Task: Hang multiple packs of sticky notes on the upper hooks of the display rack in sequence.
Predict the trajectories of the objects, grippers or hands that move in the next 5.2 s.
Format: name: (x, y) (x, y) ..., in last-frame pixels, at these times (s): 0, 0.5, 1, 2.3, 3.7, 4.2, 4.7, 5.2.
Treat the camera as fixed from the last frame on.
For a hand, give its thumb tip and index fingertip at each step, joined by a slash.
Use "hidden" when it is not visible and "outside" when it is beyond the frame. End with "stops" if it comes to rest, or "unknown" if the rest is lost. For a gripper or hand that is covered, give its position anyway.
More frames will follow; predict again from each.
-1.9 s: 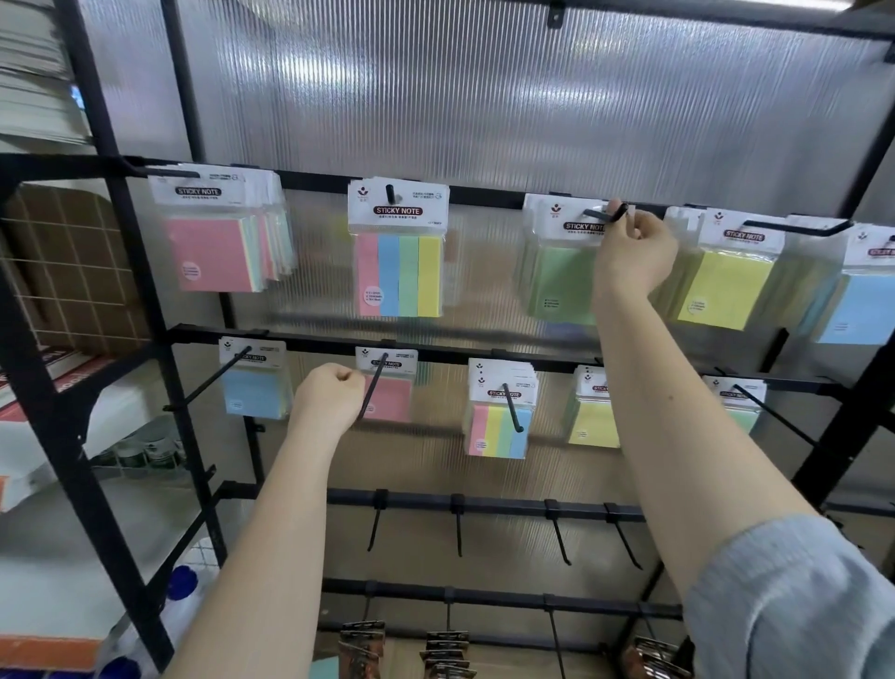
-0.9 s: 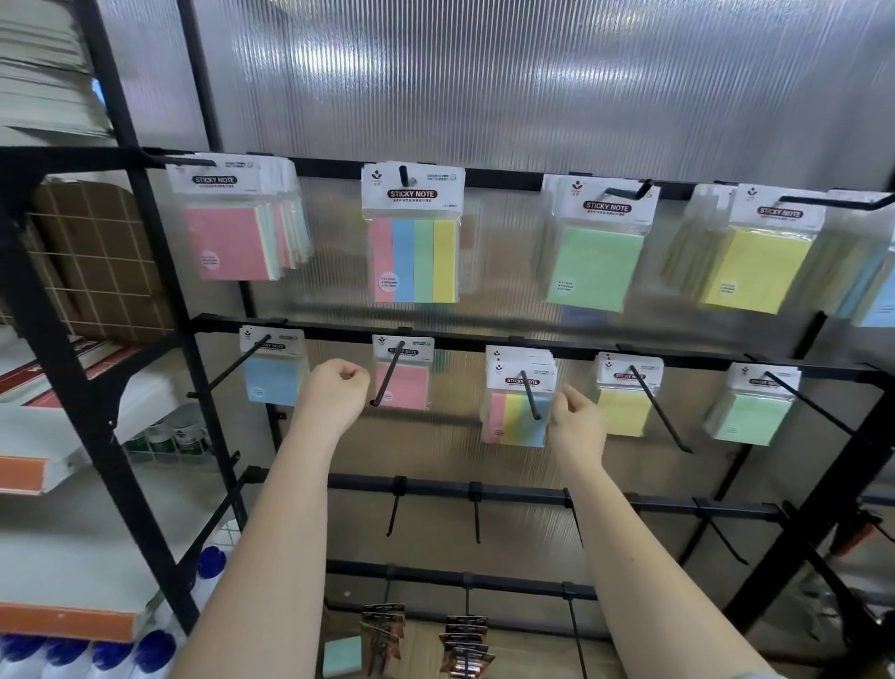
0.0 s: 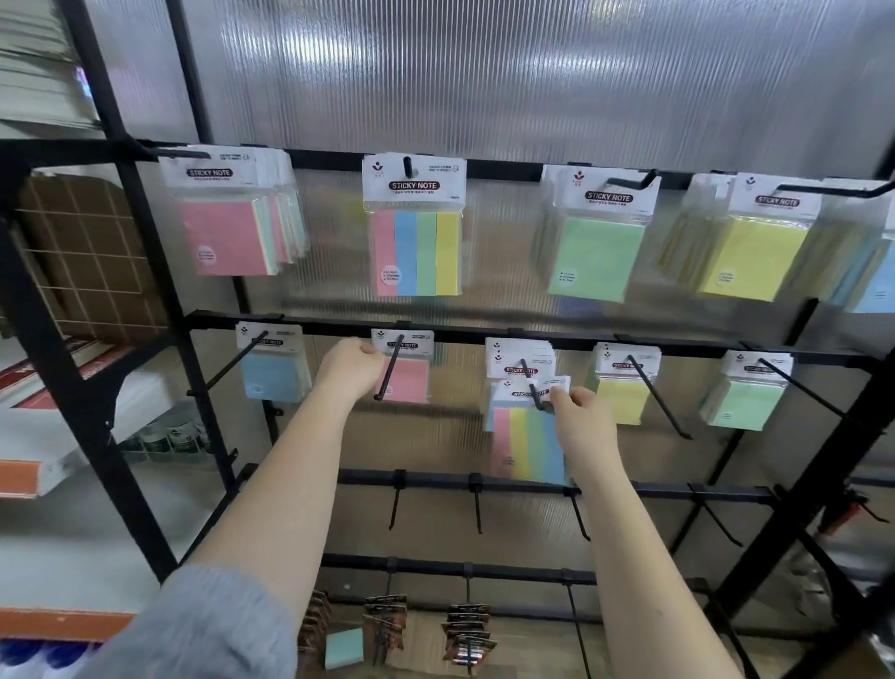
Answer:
multicolor striped sticky note pack: (529, 433) (568, 446) (568, 425) (556, 393) (408, 227) stops
pink sticky note pack: (403, 368) (403, 368) (408, 369) (379, 435) (226, 367) (211, 328) (179, 271) (148, 208)
left hand: (369, 350)/(374, 349) (383, 347)/(370, 343) (390, 358)/(390, 362) (354, 384)/(360, 417) (181, 303)/(214, 327) (165, 263)/(202, 281) (129, 208)/(160, 231) (112, 130)/(125, 158)
right hand: (558, 392)/(568, 413) (585, 385)/(605, 404) (588, 364)/(602, 391) (589, 326)/(584, 367) (428, 163)/(433, 207) (433, 168)/(434, 189) (434, 217)/(448, 218) (359, 324)/(348, 351)

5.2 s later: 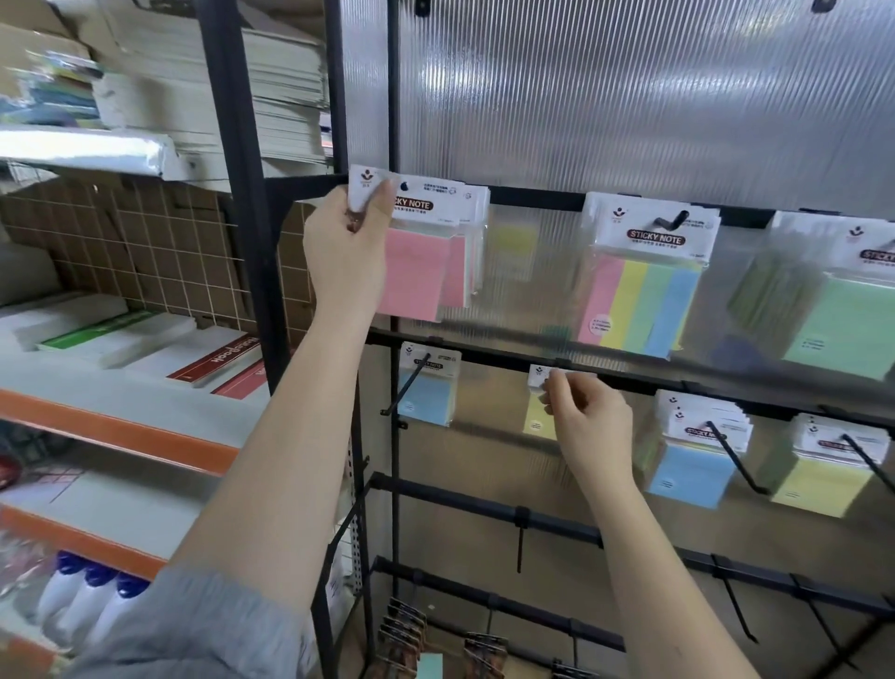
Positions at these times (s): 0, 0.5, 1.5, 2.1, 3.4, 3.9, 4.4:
pink sticky note pack: (411, 248) (414, 251) (434, 247) stops
yellow sticky note pack: (545, 403) (545, 403) (545, 403) (559, 419) (569, 459) (571, 418) (557, 416)
left hand: (390, 176)/(390, 199) (391, 183)/(394, 206) (413, 206)/(385, 207) (387, 289)/(388, 285) (395, 364)/(403, 373) (410, 376)/(410, 390) (415, 364)/(412, 383)
right hand: (556, 368)/(540, 393) (575, 403)/(566, 404) (581, 397)/(602, 392) (580, 397)/(566, 408) (599, 384)/(603, 428) (609, 344)/(609, 390) (597, 343)/(586, 388)

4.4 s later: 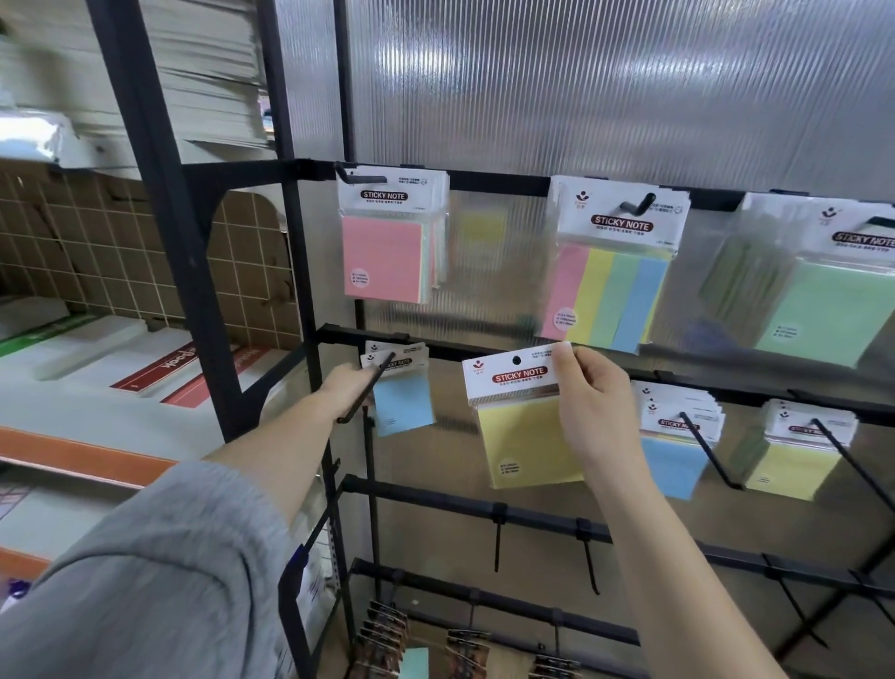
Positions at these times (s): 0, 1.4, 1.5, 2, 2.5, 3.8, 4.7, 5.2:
yellow sticky note pack: (526, 417) (599, 457) (605, 460) (743, 466) outside outside outside outside
blue sticky note pack: (400, 389) (333, 461) (339, 453) (430, 392) (613, 409) outside outside outside
left hand: (379, 363)/(378, 383) (295, 388)/(308, 401) (298, 377)/(310, 392) (389, 307)/(393, 352) (594, 317)/(575, 379) outside outside outside
right hand: (564, 338)/(555, 387) (658, 372)/(621, 413) (667, 370)/(632, 413) (862, 376)/(793, 415) outside outside outside outside

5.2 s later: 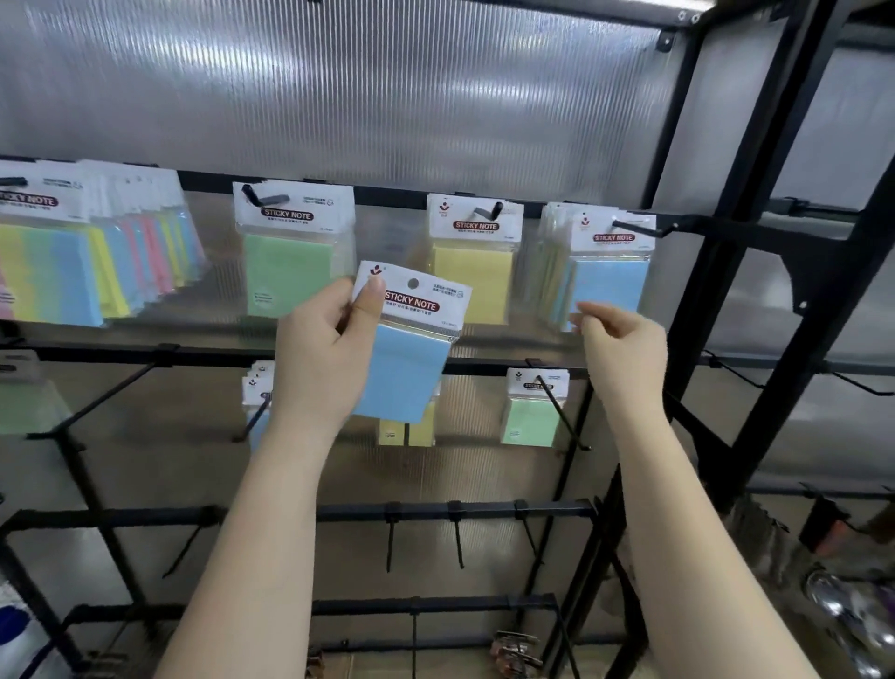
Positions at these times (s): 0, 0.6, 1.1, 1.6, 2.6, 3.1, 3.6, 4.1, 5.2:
blue sticky note pack: (404, 344) (639, 300) (639, 288) (643, 284) (610, 276) stops
green sticky note pack: (533, 409) (533, 409) (533, 409) (533, 409) (533, 409) (532, 409) (542, 419) (576, 470) (591, 479)
left hand: (378, 274)/(365, 333) (642, 230)/(634, 266) (642, 226)/(629, 264) (646, 222)/(631, 262) (580, 252)/(566, 246) (534, 301)/(537, 296) (473, 336)/(478, 333) (415, 363)/(422, 367) (398, 393)/(405, 407)
right hand: (592, 320)/(572, 301) (611, 423)/(599, 428) (604, 419)/(595, 395) (605, 412)/(593, 388) (575, 401)/(561, 388) (567, 396)/(563, 386) (568, 404)/(562, 423) (606, 431)/(604, 453) (638, 420)/(635, 459)

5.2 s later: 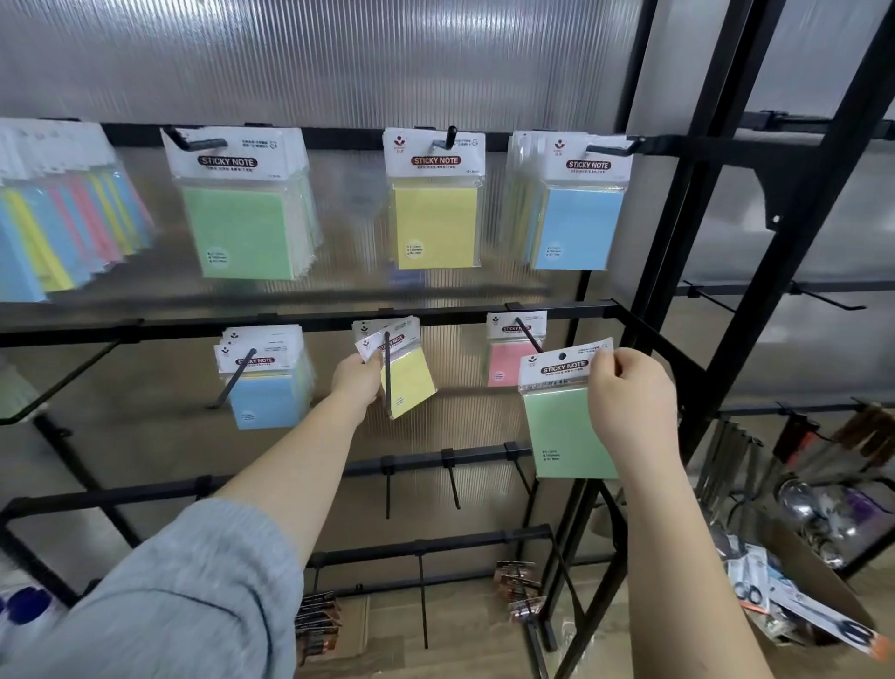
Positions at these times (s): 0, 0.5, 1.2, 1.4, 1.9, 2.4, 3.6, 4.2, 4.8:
green sticky note pack: (569, 412) (563, 404) (548, 389) (544, 387) (563, 379) (566, 375) (591, 353) (515, 350) (282, 350)
yellow sticky note pack: (399, 368) (392, 386) (377, 450) (360, 457) (399, 340) (448, 202) (446, 202) (437, 205) (437, 205)
left hand: (377, 349)/(386, 362) (361, 354)/(375, 373) (358, 388)/(353, 424) (360, 380)/(349, 414) (365, 272)/(363, 319) (407, 131)/(408, 184) (415, 145)/(401, 188) (286, 264)/(305, 272) (90, 359)/(129, 355)
right hand: (612, 350)/(610, 388) (605, 340)/(601, 381) (591, 326)/(586, 368) (590, 325)/(584, 368) (601, 315)/(600, 358) (608, 309)/(588, 347) (618, 283)/(633, 330) (539, 282)/(524, 315) (320, 276)/(295, 299)

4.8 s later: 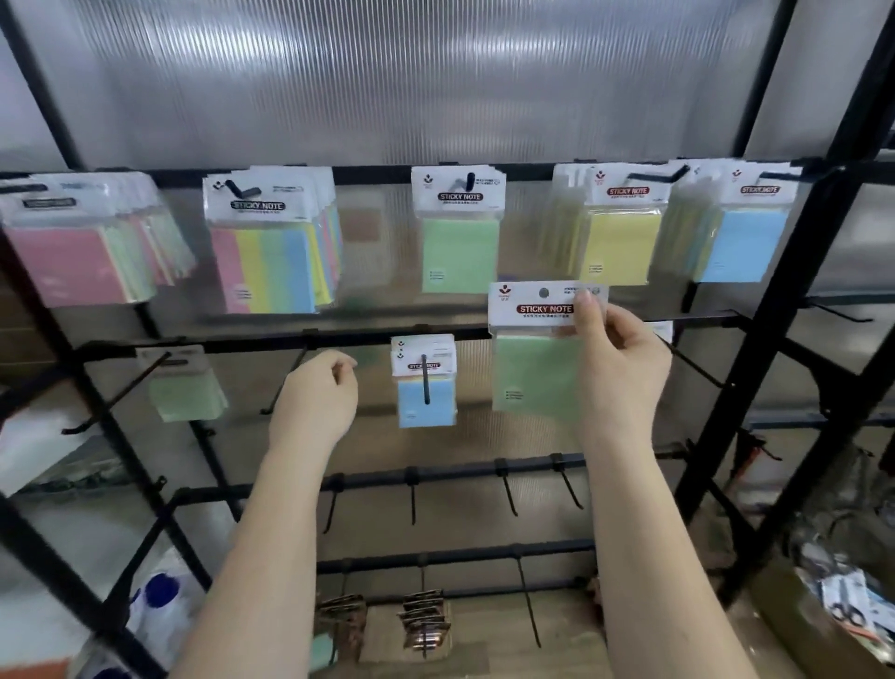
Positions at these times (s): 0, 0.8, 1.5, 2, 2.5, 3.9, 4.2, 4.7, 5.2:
green sticky note pack: (543, 350) (473, 240) (455, 235) stops
blue sticky note pack: (425, 385) (425, 385) (425, 385) (425, 385) (425, 385) (410, 437) (331, 432) (278, 407) (272, 405)
left hand: (335, 361)/(354, 358) (323, 364)/(331, 360) (321, 359)/(329, 354) (310, 363)/(320, 359) (285, 360)/(295, 359) (180, 370)/(203, 369) (102, 364)/(121, 357) (151, 368)/(157, 376) (157, 371)/(159, 391)
right hand: (584, 289)/(565, 308) (494, 172)/(501, 213) (482, 175)/(487, 188) (485, 327)/(475, 334) (452, 366)/(456, 361) (441, 363)/(430, 405) (341, 356)/(354, 397) (284, 333)/(294, 367) (276, 335)/(294, 370)

